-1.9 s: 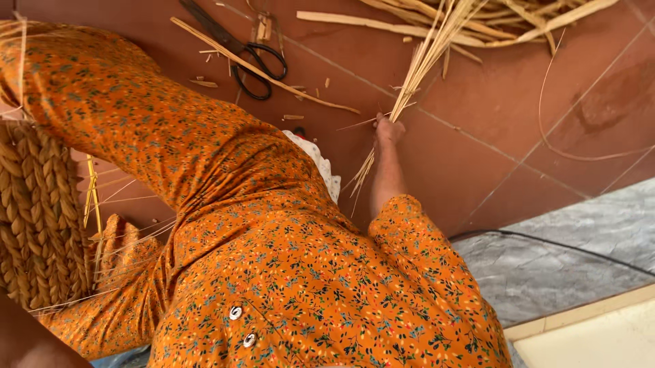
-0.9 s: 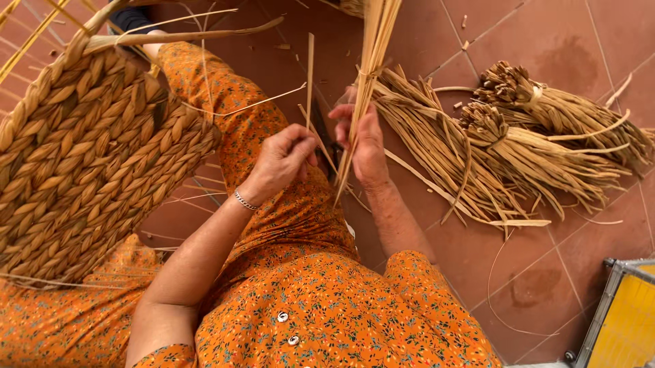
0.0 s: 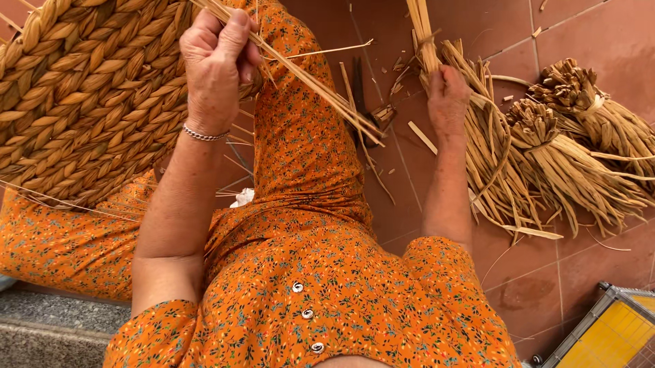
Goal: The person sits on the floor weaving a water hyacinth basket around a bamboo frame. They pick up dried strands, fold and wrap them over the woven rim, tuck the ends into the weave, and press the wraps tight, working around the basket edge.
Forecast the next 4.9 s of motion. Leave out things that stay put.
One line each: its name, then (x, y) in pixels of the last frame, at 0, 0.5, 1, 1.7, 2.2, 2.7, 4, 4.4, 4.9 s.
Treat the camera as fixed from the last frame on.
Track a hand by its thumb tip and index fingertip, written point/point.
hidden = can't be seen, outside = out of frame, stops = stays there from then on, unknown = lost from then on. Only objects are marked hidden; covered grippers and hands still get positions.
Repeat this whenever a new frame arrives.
tied bundle of thin sticks: (425, 41) (423, 58) stops
small bunch of loose thin sticks: (292, 66) (327, 89) (396, 105) (490, 89) (403, 81) stops
single thin stick: hidden hidden hidden (363, 98) (371, 94) (369, 82) (441, 49) (380, 85) (343, 66)
left hand: (240, 14)/(251, 29) (295, 31)/(301, 44) (360, 116)/(356, 112) (340, 134)/(346, 134) (352, 132)/(355, 128) (362, 116)/(363, 117) (396, 106)/(403, 66) (358, 121)/(362, 114) (306, 140)/(309, 137)
right hand: (433, 61)/(435, 63) (356, 129)/(350, 111) (388, 109)/(391, 96) (464, 83)/(468, 83) (406, 91)/(412, 81) (410, 92)/(407, 95) (440, 46)/(441, 44) (406, 65)/(403, 62) (357, 48)/(358, 41)

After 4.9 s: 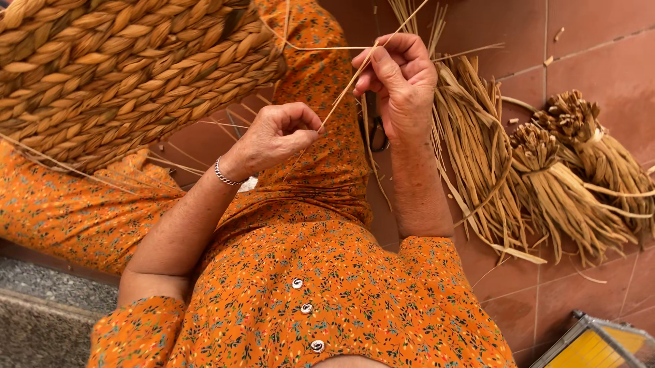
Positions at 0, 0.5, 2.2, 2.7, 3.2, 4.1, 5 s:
partly woven basket on yellow frame: (128, 72) (128, 72) (112, 70) (134, 67) (124, 67) stops
single thin stick: (363, 66) (320, 58) outside hidden hidden hidden hidden
long bent water hyacinth strand: hidden hidden outside outside outside (262, 71) (241, 24)
left hand: (315, 135)/(319, 133) (311, 91)/(314, 90) outside outside unknown
right hand: (381, 50)/(382, 43) (329, 45)/(329, 33) outside outside outside outside outside

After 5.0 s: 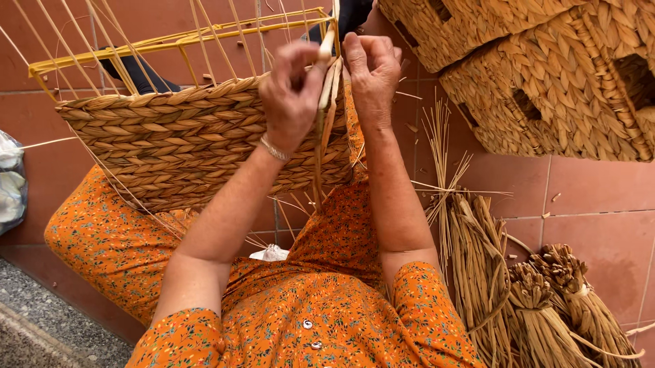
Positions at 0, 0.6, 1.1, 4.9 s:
partly woven basket on yellow frame: (205, 128) (201, 132) (203, 134) (221, 130)
long bent water hyacinth strand: (320, 133) (318, 139) (293, 121) (206, 81)
short pale water hyacinth strand: (327, 46) (243, 105) (200, 107) (279, 124)
left hand: (321, 60)/(316, 44) (289, 75)/(301, 67) (272, 81)/(284, 79) (87, 69)/(73, 75)
right hand: (342, 35)/(343, 43) (317, 79)/(302, 50) (338, 55)/(331, 43) (327, 48)/(331, 41)

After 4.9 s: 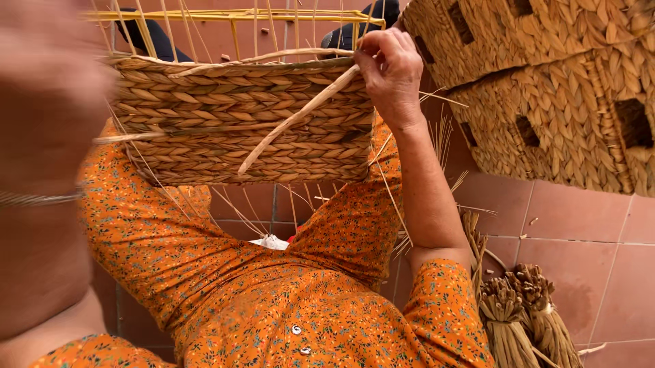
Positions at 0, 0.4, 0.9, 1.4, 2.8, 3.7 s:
partly woven basket on yellow frame: (241, 112) (232, 109) (229, 110) (226, 110) (225, 111) (231, 114)
long bent water hyacinth strand: (246, 59) (190, 24) (197, 22) (196, 20) (184, 107) (184, 107)
short pale water hyacinth strand: (297, 116) (311, 123) (311, 131) (270, 26) (188, 96) (188, 96)
left hand: (132, 25)/(117, 28) (346, 66)/(339, 60) (336, 92)/(342, 60) (320, 52)/(326, 39) (320, 40)/(321, 18) (328, 38)/(327, 24)
right hand: (357, 49)/(363, 44) (366, 72)/(371, 70) (362, 50)/(373, 32) (351, 61)/(349, 50) (345, 62)/(348, 59) (350, 56)/(358, 61)

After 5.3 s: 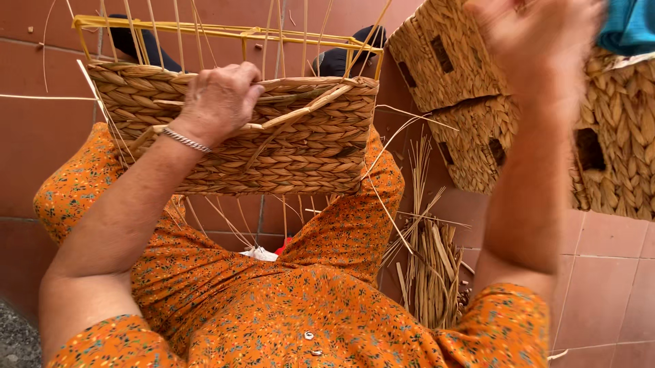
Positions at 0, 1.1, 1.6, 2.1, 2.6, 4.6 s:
partly woven basket on yellow frame: (241, 123) (230, 123) (223, 122) (253, 126) (213, 122) (244, 126)
long bent water hyacinth strand: (256, 126) (256, 126) (153, 134) hidden hidden (159, 138)
flat golden water hyacinth strand: hidden hidden hidden hidden (430, 250) (189, 27)
left hand: (261, 88)/(251, 85) (142, 165)/(115, 106) (276, 121)/(276, 91) (212, 96)/(234, 87) (142, 95)/(147, 84) (149, 45)/(139, 46)

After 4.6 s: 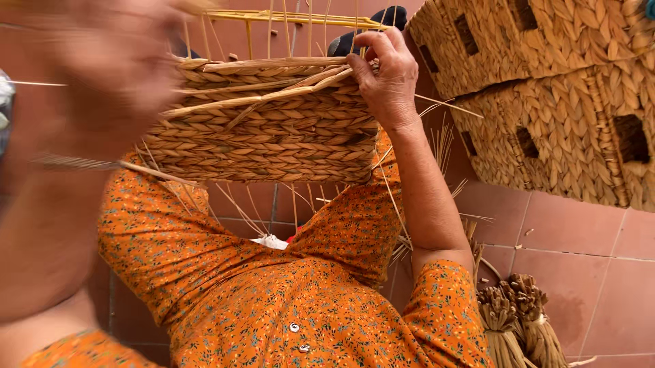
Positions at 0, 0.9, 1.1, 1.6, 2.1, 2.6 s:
partly woven basket on yellow frame: (256, 112) (241, 113) (235, 111) (239, 113) (245, 115) (237, 110)
long bent water hyacinth strand: (205, 106) (205, 106) (205, 106) (167, 70) (172, 94) (194, 66)
flat golden water hyacinth strand: (194, 8) (184, 70) (179, 67) (141, 74) (163, 67) (149, 78)
left hand: (154, 28)/(145, 29) (350, 65)/(350, 61) (324, 96)/(318, 72) (287, 47)/(285, 45) (267, 76)/(267, 74) (324, 54)/(324, 28)
right hand: (349, 55)/(358, 42) (365, 57)/(369, 57) (357, 51)/(368, 33) (344, 83)/(341, 53) (341, 79)/(338, 57) (347, 57)/(347, 53)

